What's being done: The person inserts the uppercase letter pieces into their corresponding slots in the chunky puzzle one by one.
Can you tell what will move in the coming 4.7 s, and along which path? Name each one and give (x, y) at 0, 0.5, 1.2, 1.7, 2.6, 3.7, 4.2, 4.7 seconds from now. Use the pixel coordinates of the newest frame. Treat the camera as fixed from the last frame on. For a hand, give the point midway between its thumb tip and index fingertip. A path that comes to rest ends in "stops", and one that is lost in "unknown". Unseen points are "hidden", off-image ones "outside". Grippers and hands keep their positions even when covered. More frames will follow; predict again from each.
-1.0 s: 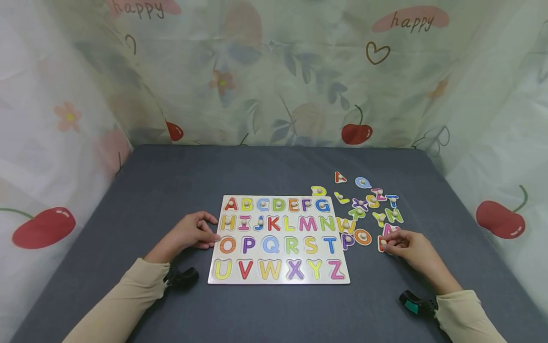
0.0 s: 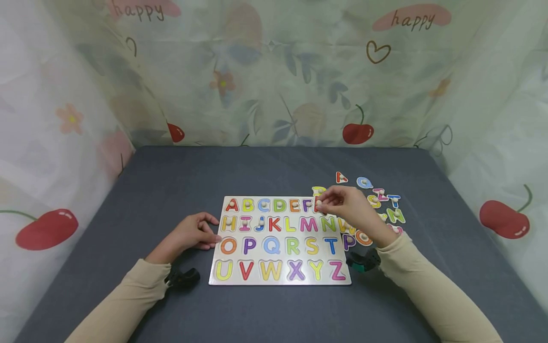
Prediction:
red letter K piece: (319, 205) (275, 223) stops
yellow-green letter L piece: (342, 198) (342, 198) (342, 198) (342, 198) (342, 198) (342, 198) (342, 198) (330, 194)
right hand: (316, 205) (276, 218) (271, 223) (271, 222) (351, 186) (344, 186) (336, 196) (325, 193)

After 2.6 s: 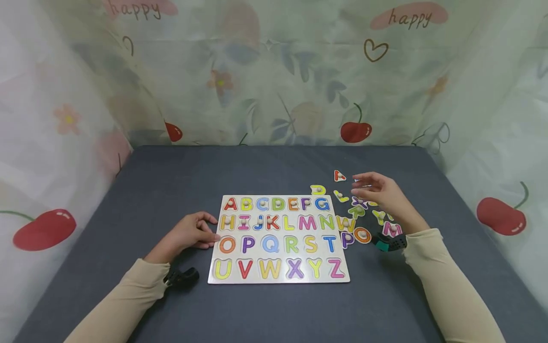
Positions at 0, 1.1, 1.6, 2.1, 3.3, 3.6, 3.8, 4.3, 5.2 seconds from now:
yellow-green letter L piece: (341, 196) (341, 196) (340, 196) (328, 192) (286, 222) stops
right hand: (350, 184) (342, 185) (335, 194) (324, 191) (283, 220) (283, 221) (283, 221) (289, 216) (384, 206)

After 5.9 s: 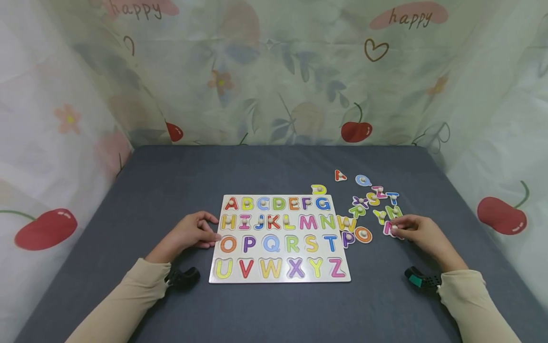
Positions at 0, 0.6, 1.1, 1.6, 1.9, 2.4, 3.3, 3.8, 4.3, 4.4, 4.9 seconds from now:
pink letter M piece: (393, 229) (383, 218) (329, 205) (308, 220) stops
right hand: (385, 224) (375, 213) (327, 205) (307, 216) (304, 220) (303, 221) (336, 199) (378, 193) (388, 205) stops

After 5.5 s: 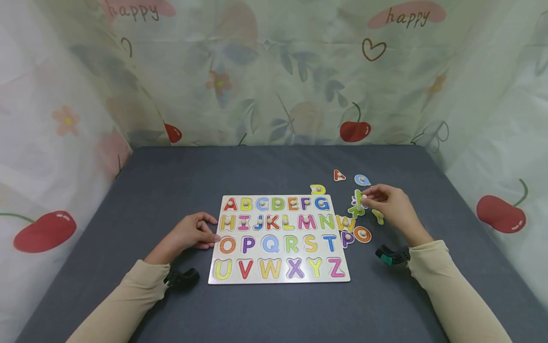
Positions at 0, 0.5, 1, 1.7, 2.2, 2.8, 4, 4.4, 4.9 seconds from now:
green letter N piece: (360, 198) (328, 215) (325, 221) stops
orange letter O piece: (362, 234) (362, 234) (362, 234) (362, 234) (362, 234) (362, 234) (361, 234) (361, 222) (304, 204)
right hand: (359, 197) (327, 212) (323, 218) (323, 220) (323, 219) (336, 202) (357, 231) (355, 219) (303, 205)

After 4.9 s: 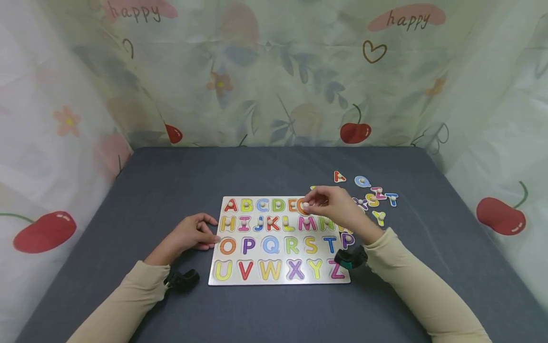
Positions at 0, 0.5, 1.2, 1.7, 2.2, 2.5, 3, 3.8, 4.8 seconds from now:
orange letter O piece: (305, 206) (241, 232) (226, 247) stops
right hand: (303, 206) (242, 232) (228, 245) (227, 245) (228, 243) (231, 239) (290, 204) (343, 225) (342, 231)

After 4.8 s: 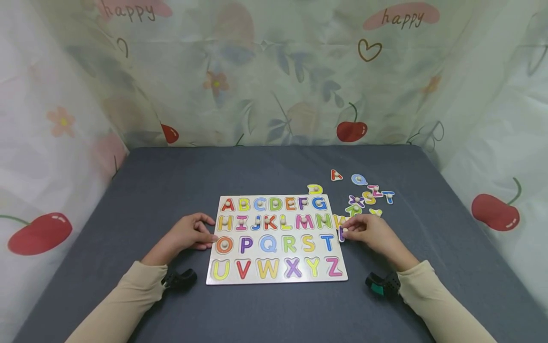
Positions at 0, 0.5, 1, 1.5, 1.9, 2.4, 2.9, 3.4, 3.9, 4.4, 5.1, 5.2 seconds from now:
purple letter P piece: (343, 233) (312, 213) (255, 231) (245, 245) stops
right hand: (339, 229) (309, 212) (255, 229) (246, 242) (245, 242) (245, 242) (248, 236) (297, 197) (341, 167) (353, 171) stops

